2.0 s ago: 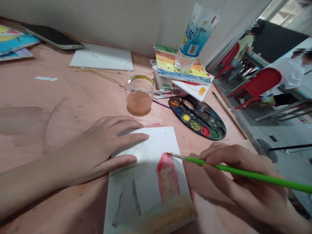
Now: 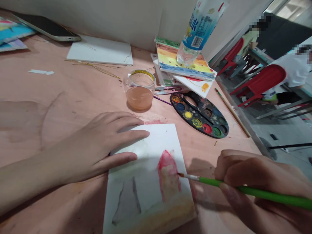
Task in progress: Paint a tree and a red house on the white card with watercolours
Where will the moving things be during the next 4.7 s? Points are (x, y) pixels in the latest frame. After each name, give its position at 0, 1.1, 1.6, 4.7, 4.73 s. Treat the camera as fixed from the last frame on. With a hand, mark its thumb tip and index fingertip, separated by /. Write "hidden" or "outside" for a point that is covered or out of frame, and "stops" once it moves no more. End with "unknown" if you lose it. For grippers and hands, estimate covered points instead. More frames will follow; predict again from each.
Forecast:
green-handled paintbrush: (246, 190) (227, 188) (226, 192) hidden hidden
right hand: (217, 179)/(235, 202) (201, 182)/(205, 194) (197, 189)/(194, 197) unknown

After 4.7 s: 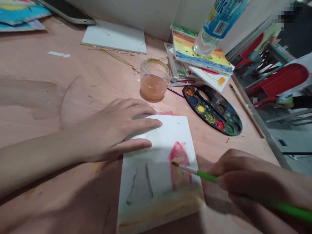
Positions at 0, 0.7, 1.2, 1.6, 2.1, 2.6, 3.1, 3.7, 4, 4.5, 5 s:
green-handled paintbrush: hidden (246, 174) (249, 174) (249, 175) (249, 178) (250, 178) (250, 180) (250, 182) (251, 183) (251, 184) (249, 186)

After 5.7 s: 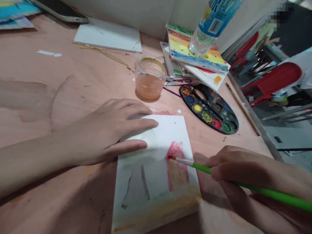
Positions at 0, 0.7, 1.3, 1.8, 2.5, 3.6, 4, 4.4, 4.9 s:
green-handled paintbrush: (243, 186) (242, 179) (244, 173) (250, 174) (258, 185) (256, 188) (253, 187) (253, 191) (254, 188)
right hand: (217, 178)/(214, 190) (219, 170)/(217, 182) (225, 174)/(228, 190) (225, 167)/(227, 179) (217, 176)/(217, 179) (229, 183)/(230, 191) (230, 183)/(231, 193) (229, 180)/(233, 194) (203, 186)/(207, 175)

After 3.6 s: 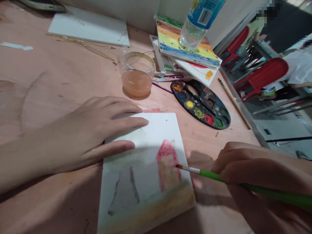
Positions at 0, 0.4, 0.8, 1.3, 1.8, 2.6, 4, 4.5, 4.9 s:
green-handled paintbrush: (245, 186) (242, 185) (242, 189) (242, 188) (244, 185) (283, 202) hidden (141, 3) (145, 21)
left hand: (133, 145)/(148, 126) (133, 143)/(147, 126) (132, 145)/(148, 126) (132, 145)/(148, 126) (133, 142)/(147, 124) (133, 142)/(146, 124) (130, 143)/(145, 127) (126, 87)/(111, 56) (143, 90)/(139, 69)
right hand: (219, 182)/(219, 192) (220, 182)/(220, 194) (219, 178)/(222, 195) (190, 189)/(196, 176) (217, 172)/(219, 189) (228, 187)/(227, 208) unknown

